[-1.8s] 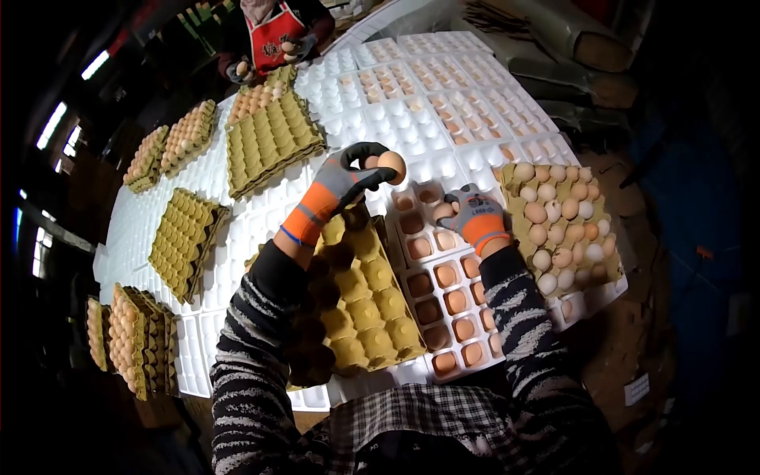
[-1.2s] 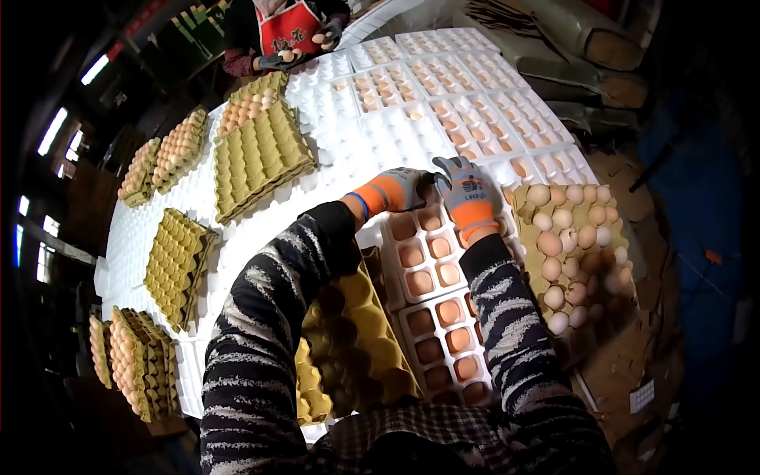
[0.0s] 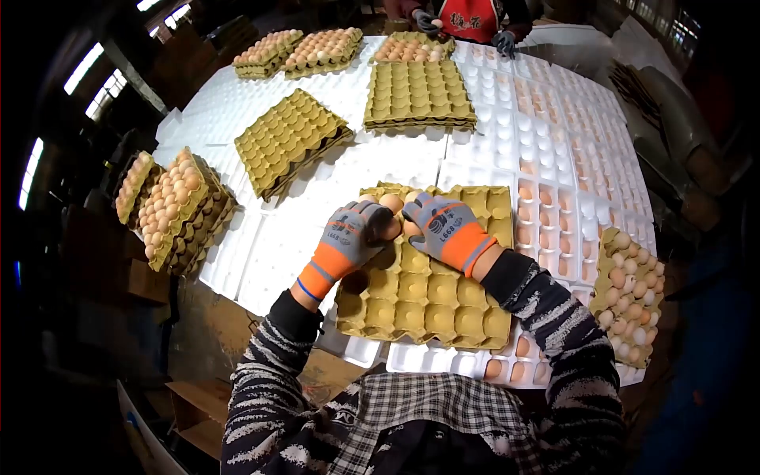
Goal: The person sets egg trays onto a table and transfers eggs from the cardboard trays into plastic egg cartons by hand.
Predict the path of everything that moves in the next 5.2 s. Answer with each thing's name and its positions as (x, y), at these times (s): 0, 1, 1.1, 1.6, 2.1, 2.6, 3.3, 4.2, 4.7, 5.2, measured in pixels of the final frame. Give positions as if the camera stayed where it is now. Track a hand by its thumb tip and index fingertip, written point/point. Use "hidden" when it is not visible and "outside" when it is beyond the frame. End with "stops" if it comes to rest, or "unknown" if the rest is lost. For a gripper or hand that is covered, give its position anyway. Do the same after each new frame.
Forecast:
yellow cardboard egg tray: (427, 268) (427, 268) (427, 268) (427, 268) (427, 268) (427, 268) (427, 268) (420, 259) (272, 106) (287, 139)
handful of brown eggs: (389, 215) (373, 204) (371, 204) (325, 189) (520, 157) (579, 163) (555, 164) hidden hidden hidden
handful of brown eggs: (412, 222) (419, 195) (426, 164) (414, 175) (598, 197) hidden hidden hidden hidden hidden
left hand: (375, 242)/(380, 213) (366, 216)/(368, 192) (366, 210)/(362, 189) (304, 169)/(333, 170) (517, 139)/(519, 146) (588, 171)/(583, 159) (554, 153)/(558, 149) (265, 290)/(269, 272) (235, 298)/(239, 282) (241, 297)/(248, 282)
right hand: (415, 240)/(415, 215) (416, 205)/(412, 182) (421, 175)/(411, 153) (419, 173)/(422, 170) (591, 203)/(602, 191) (593, 224)/(590, 215) (603, 203)/(601, 184) (490, 341)/(459, 320) (256, 191)/(242, 160) (276, 184)/(275, 156)

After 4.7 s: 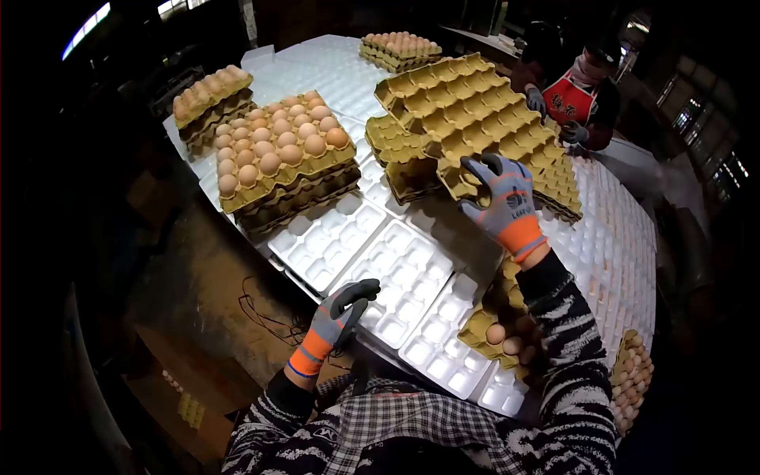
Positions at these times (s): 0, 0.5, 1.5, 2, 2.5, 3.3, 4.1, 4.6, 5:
yellow cardboard egg tray: (473, 125) (429, 151) stops
yellow cardboard egg tray: (501, 323) (501, 323) (454, 287) (440, 283) stops
handful of brown eggs: hidden hidden (416, 314) (400, 311) (412, 303) (398, 263) (466, 308) (529, 329) (544, 352)
handful of brown eggs: hidden hidden (452, 328) (435, 326) (496, 309) (459, 305) (562, 332) (548, 354) hidden
left hand: (365, 301)/(373, 283) (361, 300)/(371, 284) (391, 265)/(400, 237) (385, 325)/(401, 305) (408, 314)/(418, 288) (397, 276)/(411, 246) (475, 322)/(486, 299) (529, 338)/(543, 328) (543, 359)/(562, 342)
right hand: (467, 206)/(470, 168) (484, 210)/(490, 182) (497, 315)/(524, 290) (434, 335)/(438, 314) (473, 306)/(485, 281) (460, 311)/(464, 285) (556, 339)/(563, 324) (551, 367)/(557, 351) (558, 348)/(562, 328)

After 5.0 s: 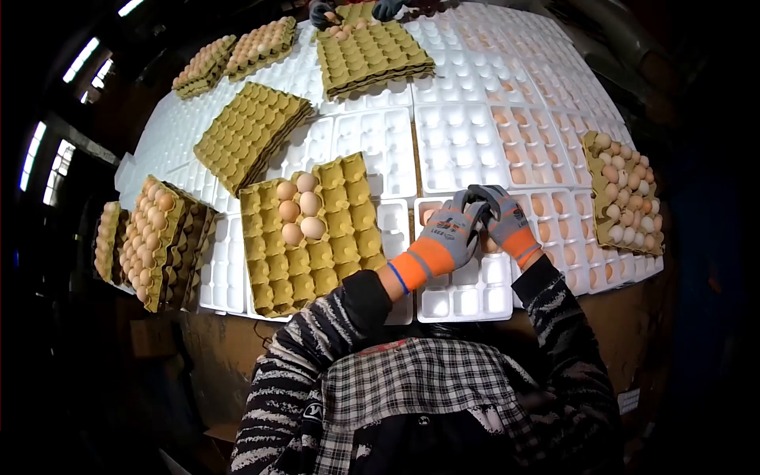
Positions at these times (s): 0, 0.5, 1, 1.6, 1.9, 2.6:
handful of brown eggs: (289, 211) (289, 211) (285, 203) (287, 200) (276, 191) (332, 226)
handful of brown eggs: (310, 204) (310, 204) (307, 196) (309, 182) (330, 164) (477, 259)
left hand: (470, 238)/(480, 205) (294, 249)/(291, 224) (285, 220)/(276, 198) (279, 217)/(278, 200) (267, 203)/(265, 184) (333, 241)/(333, 209)
right hand: (488, 211)/(476, 188) (328, 238)/(314, 208) (307, 213)/(301, 184) (309, 191)/(303, 169) (323, 169)/(330, 162) (483, 285)/(486, 257)

